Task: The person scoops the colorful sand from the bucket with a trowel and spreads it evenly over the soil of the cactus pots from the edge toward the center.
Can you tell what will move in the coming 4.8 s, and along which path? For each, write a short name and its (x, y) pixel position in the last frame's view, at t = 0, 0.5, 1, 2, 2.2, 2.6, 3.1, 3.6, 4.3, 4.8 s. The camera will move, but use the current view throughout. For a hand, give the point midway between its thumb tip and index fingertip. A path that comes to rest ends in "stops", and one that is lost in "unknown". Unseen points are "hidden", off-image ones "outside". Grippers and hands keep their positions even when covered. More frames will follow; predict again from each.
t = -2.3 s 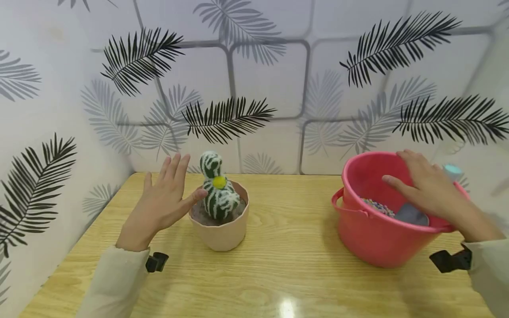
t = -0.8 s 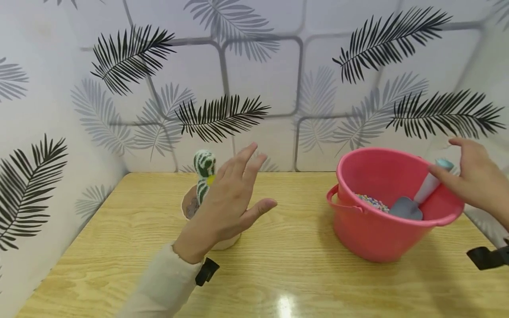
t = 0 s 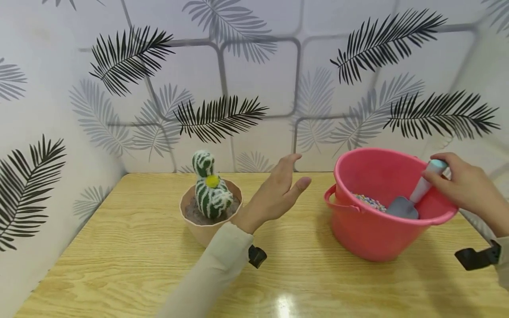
light blue garden trowel: (417, 194) (411, 194) (406, 195) (399, 196) (405, 198) (406, 197) (405, 189) (391, 199) (385, 193) (395, 193)
left hand: (303, 164) (316, 164) (333, 166) (342, 171) (343, 171) (345, 174) (349, 179) stops
right hand: (417, 165) (410, 169) (395, 173) (374, 175) (381, 173) (387, 167) (386, 159) (368, 173) (373, 164) (374, 170)

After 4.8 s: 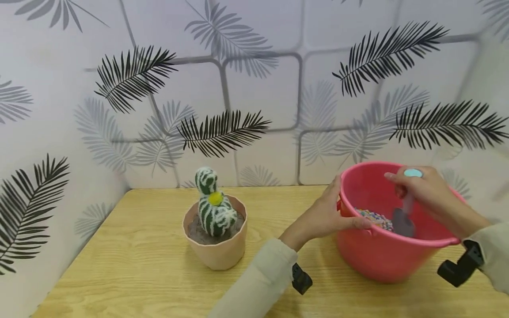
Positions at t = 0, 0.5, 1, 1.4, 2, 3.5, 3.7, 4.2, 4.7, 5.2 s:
light blue garden trowel: (407, 207) (384, 210) (392, 201) (399, 197) (413, 194) (404, 188) (398, 187) (380, 185) (357, 185) (342, 182)
left hand: (355, 193) (355, 191) (356, 192) (356, 192) (356, 191) (320, 192) (316, 195) (307, 198) (292, 206) (275, 213)
right hand: (382, 182) (363, 183) (405, 164) (430, 163) (457, 165) (452, 165) (444, 166) (427, 165) (403, 164) (387, 160)

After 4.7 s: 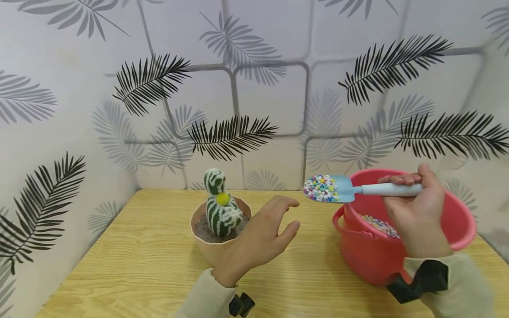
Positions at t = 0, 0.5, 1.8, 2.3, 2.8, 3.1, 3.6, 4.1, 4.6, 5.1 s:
light blue garden trowel: (362, 190) (347, 187) (307, 192) (300, 194) (294, 198) (290, 203) (286, 207) (281, 208) (278, 205) (274, 204)
left hand: (298, 208) (281, 214) (208, 195) (195, 197) (201, 200) (203, 205) (209, 210) (211, 216) stops
right hand: (407, 170) (391, 166) (348, 170) (339, 173) (332, 177) (327, 180) (321, 184) (312, 181) (302, 177) (295, 174)

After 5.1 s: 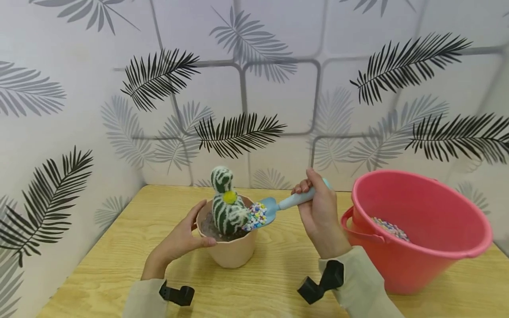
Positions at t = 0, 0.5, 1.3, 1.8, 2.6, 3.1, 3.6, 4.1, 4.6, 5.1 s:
light blue garden trowel: (283, 204) (283, 203) (283, 200) (284, 198) (284, 198) (295, 193) (314, 190) (334, 193) (360, 189) (377, 190)
right hand: (305, 174) (306, 172) (302, 170) (300, 166) (302, 164) (314, 161) (332, 158) (352, 158) (383, 153) (402, 154)

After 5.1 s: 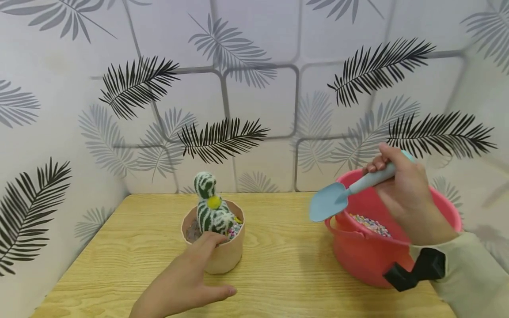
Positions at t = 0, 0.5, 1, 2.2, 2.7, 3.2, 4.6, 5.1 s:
light blue garden trowel: (354, 188) (375, 185) (405, 179) (415, 189) (413, 191) (410, 196) (393, 216) (392, 206)
left hand: (237, 254) (261, 253) (281, 244) (324, 210) (342, 203) (348, 199) stops
right hand: (375, 153) (401, 149) (438, 141) (418, 151) (406, 155) (396, 165) (370, 194) (370, 185)

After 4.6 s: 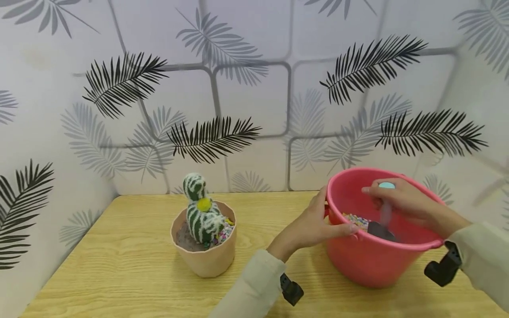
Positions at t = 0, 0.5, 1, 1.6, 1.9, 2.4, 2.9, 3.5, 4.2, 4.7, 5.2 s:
light blue garden trowel: (385, 216) (384, 205) (375, 212) (374, 212) (381, 206) (390, 202) (396, 195) (400, 193) (395, 187) (374, 184) (354, 185)
left hand: (342, 200) (341, 199) (342, 199) (342, 201) (342, 201) (342, 200) (343, 200) (342, 200) (333, 202) (307, 200) (292, 202)
right hand: (362, 194) (363, 185) (356, 191) (383, 171) (403, 165) (423, 164) (439, 164) (447, 166) (450, 166) (426, 166) (406, 165)

